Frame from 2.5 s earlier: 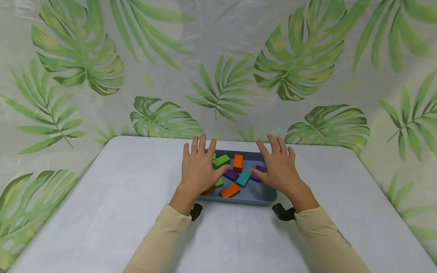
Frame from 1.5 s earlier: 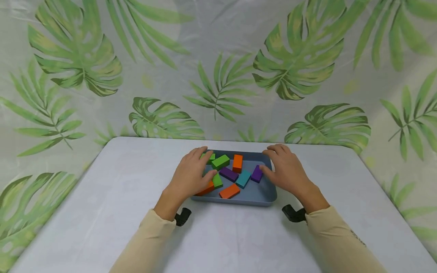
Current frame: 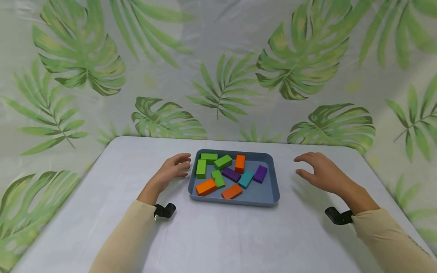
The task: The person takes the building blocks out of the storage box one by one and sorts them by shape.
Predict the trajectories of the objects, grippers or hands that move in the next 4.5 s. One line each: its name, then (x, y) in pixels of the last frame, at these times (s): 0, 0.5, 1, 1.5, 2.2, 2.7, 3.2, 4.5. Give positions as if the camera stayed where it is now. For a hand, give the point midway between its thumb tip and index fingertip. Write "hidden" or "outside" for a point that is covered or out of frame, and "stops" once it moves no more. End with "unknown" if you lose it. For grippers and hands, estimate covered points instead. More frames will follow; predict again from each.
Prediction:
orange rectangular block: (240, 163) (240, 163) (240, 163) (240, 163) (240, 163) (239, 162) (238, 163) (287, 140)
right hand: (297, 166) (291, 165) (276, 160) (258, 156) (242, 160) (240, 163) (239, 165) (286, 142)

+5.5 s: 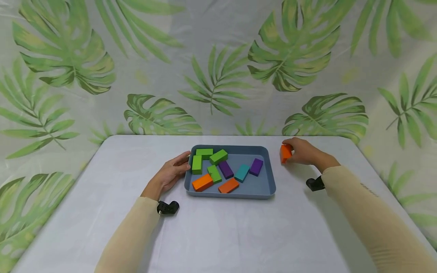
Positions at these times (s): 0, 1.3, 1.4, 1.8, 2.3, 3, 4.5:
orange rectangular block: (285, 153) (274, 156) stops
right hand: (286, 153) (274, 157) (274, 157) (275, 157) (275, 152) (258, 138) (221, 154)

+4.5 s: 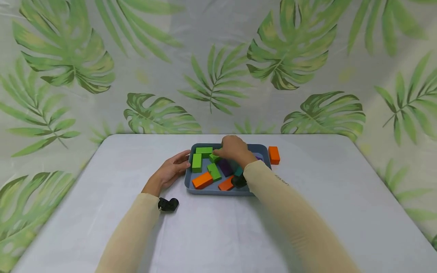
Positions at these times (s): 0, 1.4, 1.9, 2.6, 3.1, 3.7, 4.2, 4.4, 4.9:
green rectangular block: (214, 157) (221, 157) (230, 150) (282, 141) (291, 147) (289, 150) (286, 154) stops
right hand: (221, 153) (220, 157) (229, 149) (280, 142) (289, 147) (286, 151) (285, 155) stops

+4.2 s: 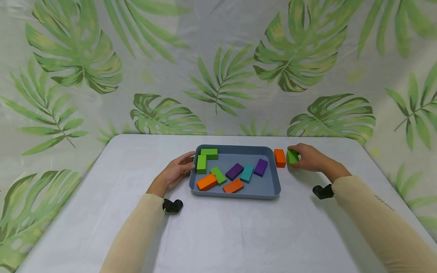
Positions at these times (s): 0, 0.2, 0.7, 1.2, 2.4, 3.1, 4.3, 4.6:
right hand: (291, 157) (290, 158) (287, 158) (286, 157) (281, 142) (240, 141) (211, 178) (209, 183)

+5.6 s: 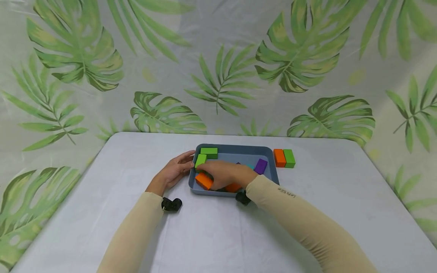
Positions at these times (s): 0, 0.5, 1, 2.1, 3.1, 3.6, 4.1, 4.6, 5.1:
orange rectangular block: (204, 181) (206, 180) (208, 180) (283, 144) (304, 148) (302, 154) (299, 156) stops
right hand: (207, 180) (208, 180) (211, 178) (283, 144) (305, 147) (306, 151) (299, 154) stops

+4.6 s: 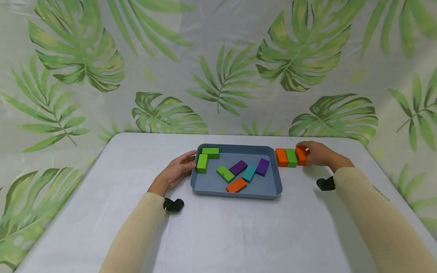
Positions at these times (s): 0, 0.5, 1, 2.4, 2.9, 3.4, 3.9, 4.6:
right hand: (303, 154) (301, 156) (301, 157) (214, 155) (205, 160) (204, 172) (202, 168) (207, 162)

